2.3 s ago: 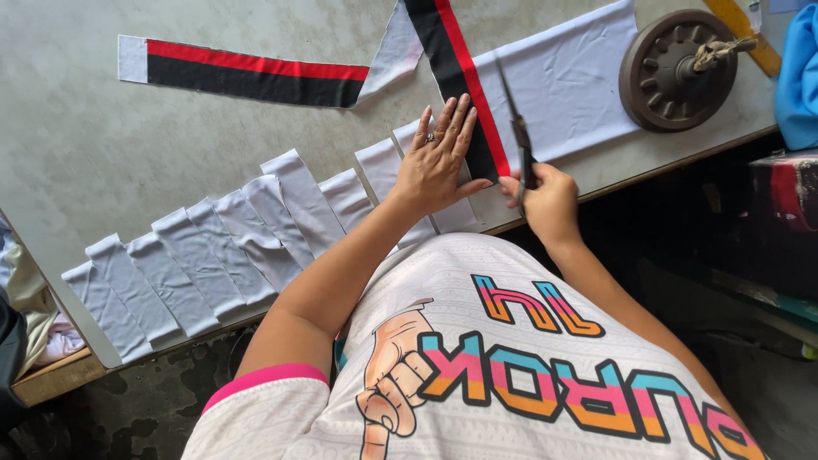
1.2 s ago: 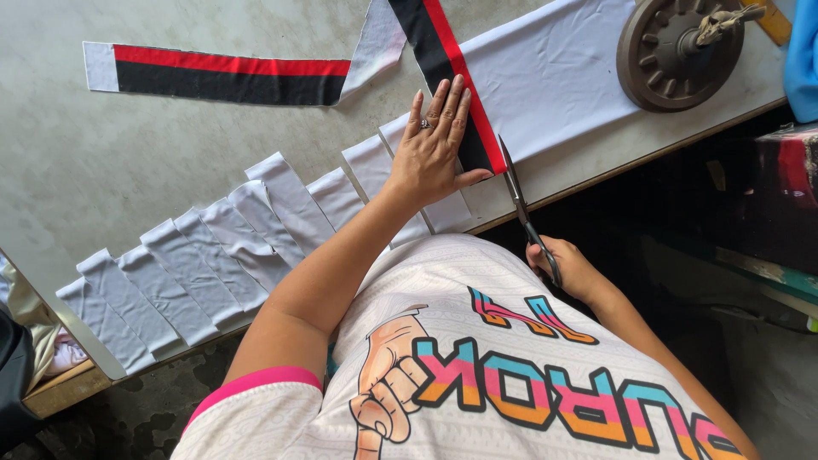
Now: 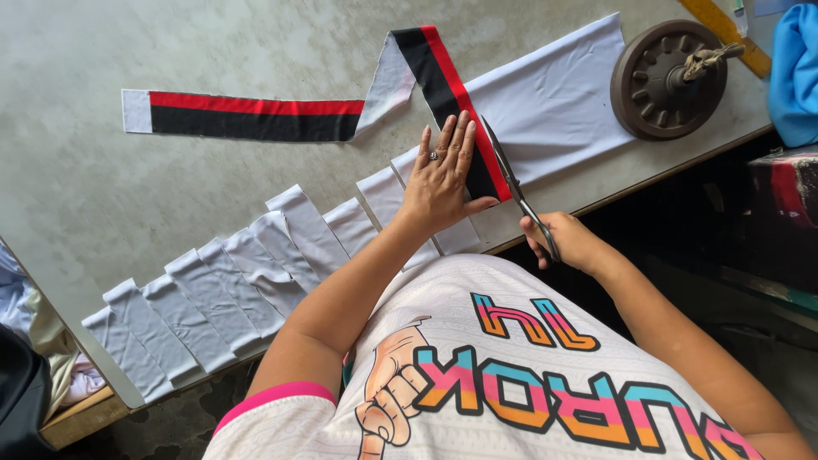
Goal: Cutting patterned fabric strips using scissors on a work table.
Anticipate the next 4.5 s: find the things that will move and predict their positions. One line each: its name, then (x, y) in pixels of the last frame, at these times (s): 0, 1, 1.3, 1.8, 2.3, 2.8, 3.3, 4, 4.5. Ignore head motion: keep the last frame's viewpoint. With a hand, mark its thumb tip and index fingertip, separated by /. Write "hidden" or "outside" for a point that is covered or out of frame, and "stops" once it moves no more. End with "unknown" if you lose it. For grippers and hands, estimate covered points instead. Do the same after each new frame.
black tailor scissors: (516, 192) (504, 166) (502, 162) (541, 122) (512, 125) (546, 130) (547, 136) (580, 227) (564, 214)
red and black fabric strip: (390, 79) (390, 79) (390, 79) (382, 101) (432, 84) (435, 79) (433, 84) (427, 79) (427, 79)
white fabric strip: hidden hidden hidden (433, 222) (503, 171) stops
left hand: (500, 204)/(472, 125) (493, 175)/(458, 97) (494, 175)/(458, 96) (433, 106)/(432, 48) (450, 31)/(442, 31) (479, 46)/(464, 32) (477, 46)/(465, 9) (542, 186)/(508, 105) (544, 182)/(510, 103)
right hand: (516, 214)/(532, 252) (495, 188)/(520, 224) (495, 174)/(518, 212) (517, 178)/(525, 186) (496, 182)/(509, 183) (530, 183)/(538, 189) (532, 189)/(541, 192) (592, 262)/(587, 288) (579, 249)/(579, 275)

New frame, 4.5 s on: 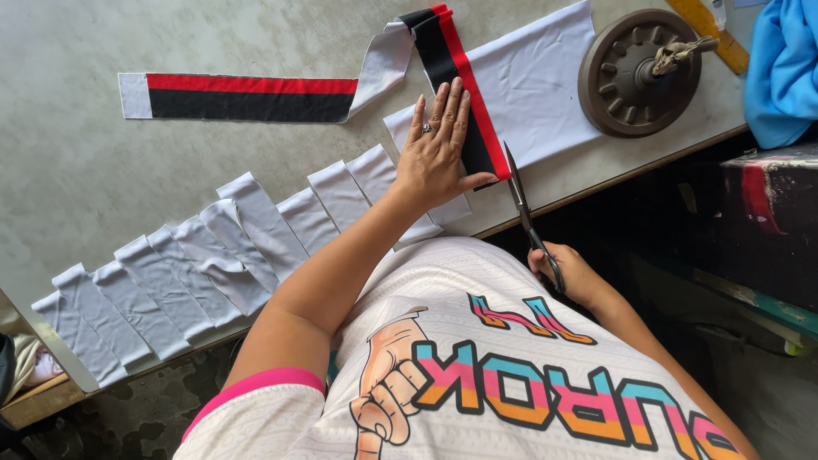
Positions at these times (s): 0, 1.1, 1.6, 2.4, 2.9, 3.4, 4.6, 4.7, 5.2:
black tailor scissors: (524, 212) (516, 190) (512, 168) (506, 151) (500, 134) (527, 99) (546, 108) stops
red and black fabric strip: (385, 61) (385, 61) (385, 61) (385, 61) (385, 61) (374, 77) (413, 52) (410, 52) (407, 48)
white fabric strip: (409, 138) (409, 138) (409, 138) (409, 138) (409, 138) (406, 218) (450, 165) stops
white fabric strip: hidden hidden hidden hidden hidden (433, 209) (507, 134) stops
right hand: (534, 250)/(537, 276) (517, 222)/(534, 257) (510, 194)/(528, 234) (499, 170)/(522, 210) (492, 154)/(516, 194) (515, 157)/(530, 183) (531, 164)/(542, 170) stops

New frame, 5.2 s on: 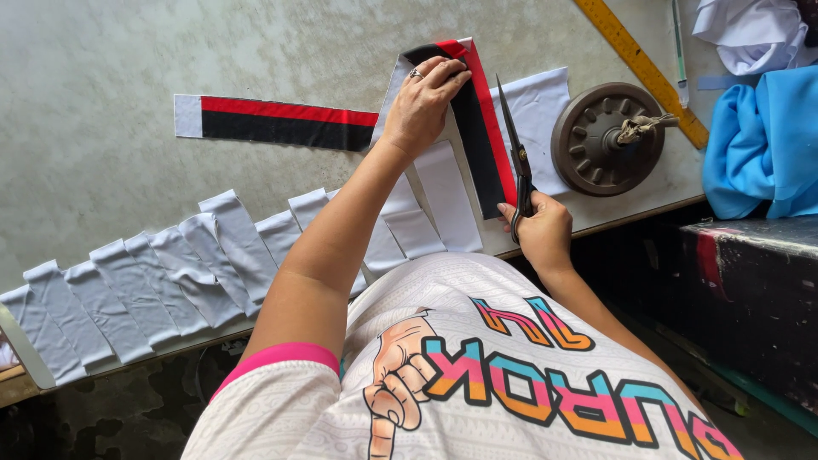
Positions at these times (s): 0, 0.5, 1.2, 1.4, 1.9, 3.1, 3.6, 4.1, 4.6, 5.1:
black tailor scissors: (519, 157) (537, 187) (537, 250) (535, 246) (535, 244) (526, 200) (520, 179) (517, 172) (516, 164) (569, 120)
white fabric strip: (412, 217) (412, 217) (412, 217) (412, 217) (412, 217) (412, 217) (412, 217) (412, 217) (412, 217) (414, 255)
white fabric strip: (447, 197) (447, 197) (447, 197) (447, 197) (447, 197) (447, 197) (447, 197) (447, 197) (447, 197) (452, 246)
left hand: (440, 93)/(469, 73) (492, 143)/(482, 92) (516, 208)/(495, 133) (517, 208)/(495, 132) (517, 211)/(495, 131) (514, 211)/(494, 131) (511, 175)/(485, 97) (512, 175)/(485, 97) (511, 175)/(484, 96) (492, 175)/(465, 94)
right hand: (499, 206)/(512, 217) (519, 231)/(524, 236) (543, 287)/(543, 313) (537, 281)/(542, 305) (534, 277)/(544, 308) (523, 227)/(537, 266) (517, 204)/(531, 238) (513, 197)/(526, 230) (508, 183)/(530, 221) (550, 173)/(562, 174)

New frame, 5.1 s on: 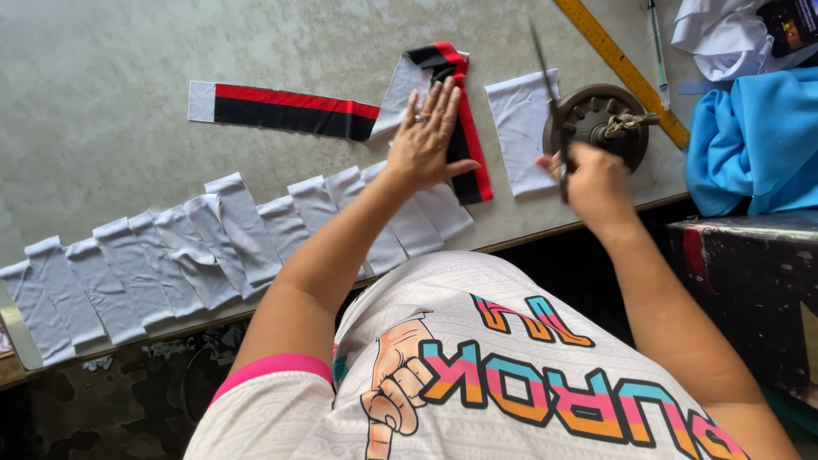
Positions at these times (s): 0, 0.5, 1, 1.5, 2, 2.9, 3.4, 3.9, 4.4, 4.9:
black tailor scissors: (556, 115) (598, 82) (608, 77) (591, 39) (538, 138) (554, 148) (543, 151) stops
red and black fabric strip: (403, 92) (402, 94) (402, 94) (442, 93) (463, 67) (479, 74) (452, 49) stops
large white fabric piece: (524, 132) (524, 132) (538, 134) (574, 93) stops
white fabric strip: (406, 220) (438, 184) stops
white fabric strip: (442, 207) (462, 154) stops
left hand: (484, 166)/(459, 90) (539, 227)/(533, 192) (537, 197)/(535, 175) (466, 56)/(468, 54) (496, 30)/(494, 24) (514, 51)/(515, 38) (476, 75)/(499, 69) (463, 94)/(502, 77) (463, 95)/(504, 71) (447, 114)/(494, 75)
right hand: (538, 164)/(550, 167) (585, 129)/(614, 123) (602, 123)/(632, 117) (546, 87)/(566, 78) (508, 183)/(523, 181) (530, 191)/(550, 186) stops

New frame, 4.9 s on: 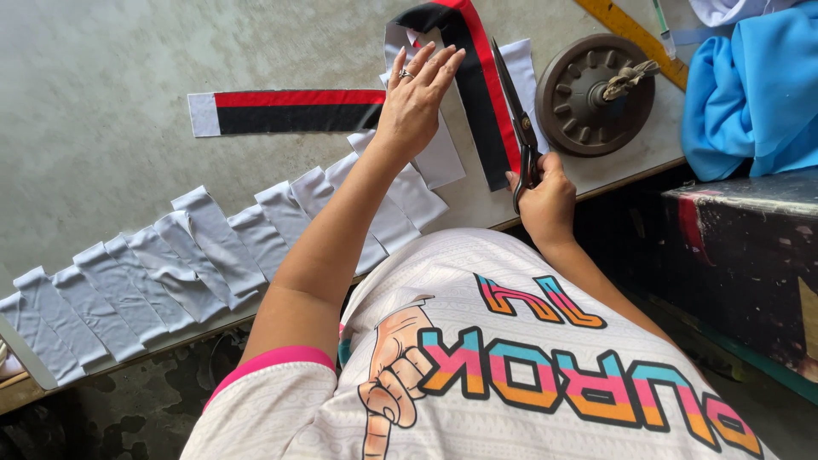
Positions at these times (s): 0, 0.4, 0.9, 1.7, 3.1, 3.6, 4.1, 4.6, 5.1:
black tailor scissors: (523, 128) (557, 169) (562, 239) (544, 219) (538, 172) (535, 158) (526, 144) (523, 127) (587, 93)
red and black fabric strip: (403, 38) (410, 57) stops
white fabric strip: (440, 153) (440, 153) (440, 153) (440, 153) (440, 153) (440, 153) (440, 153) (440, 153) (451, 174)
left hand: (415, 99)/(460, 52) (468, 105)/(469, 63) (524, 177)/(499, 96) (526, 177)/(497, 93) (524, 177)/(497, 93) (520, 147)/(491, 64) (520, 149)/(489, 65) (519, 149)/(488, 64) (504, 137)/(477, 48)
right hand: (508, 176)/(535, 173) (536, 210)/(552, 216) (567, 278)/(572, 298) (542, 256)/(552, 280) (533, 201)/(552, 235) (531, 188)/(546, 224) (519, 175)/(538, 211) (514, 154)/(535, 191) (556, 133)/(595, 149)

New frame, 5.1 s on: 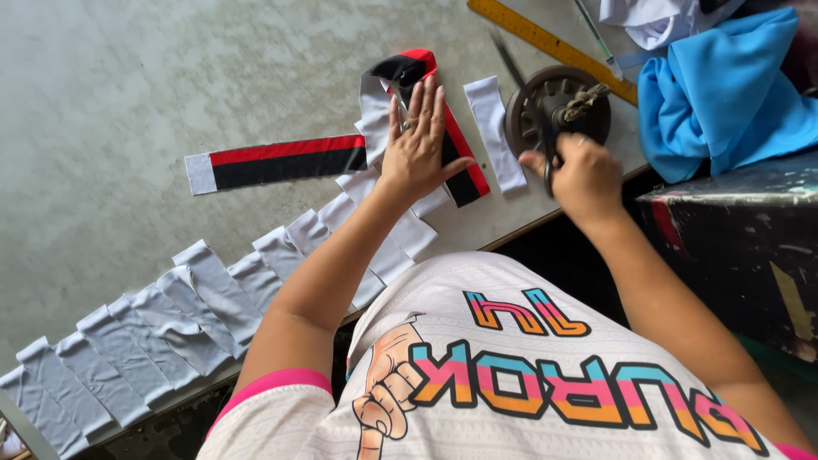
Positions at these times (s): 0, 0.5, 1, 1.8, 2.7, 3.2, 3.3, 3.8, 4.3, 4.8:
black tailor scissors: (542, 118) (554, 83) (565, 80) (488, 124) (466, 157) stops
red and black fabric strip: (377, 102) (374, 103) (374, 103) (374, 103) (374, 103) (382, 76) (384, 70) (393, 39) (412, 68) (412, 68)
large white fabric piece: (495, 134) (492, 132) (510, 193) hidden hidden hidden hidden (260, 428) (267, 420) hidden
white fabric strip: (429, 202) (399, 169) stops
left hand: (477, 164)/(442, 89) (505, 168)/(492, 112) (512, 200)/(509, 189) (269, 417)/(275, 417) (355, 415)/(356, 399) (386, 433)/(382, 424) (369, 431)/(368, 424) (253, 437)/(260, 411) (266, 416)/(261, 412) (264, 399)/(262, 393)
right hand: (523, 155)/(560, 165) (550, 122)/(572, 113) (550, 123)/(576, 112) (482, 158)/(514, 158) (410, 67)/(407, 40) unknown

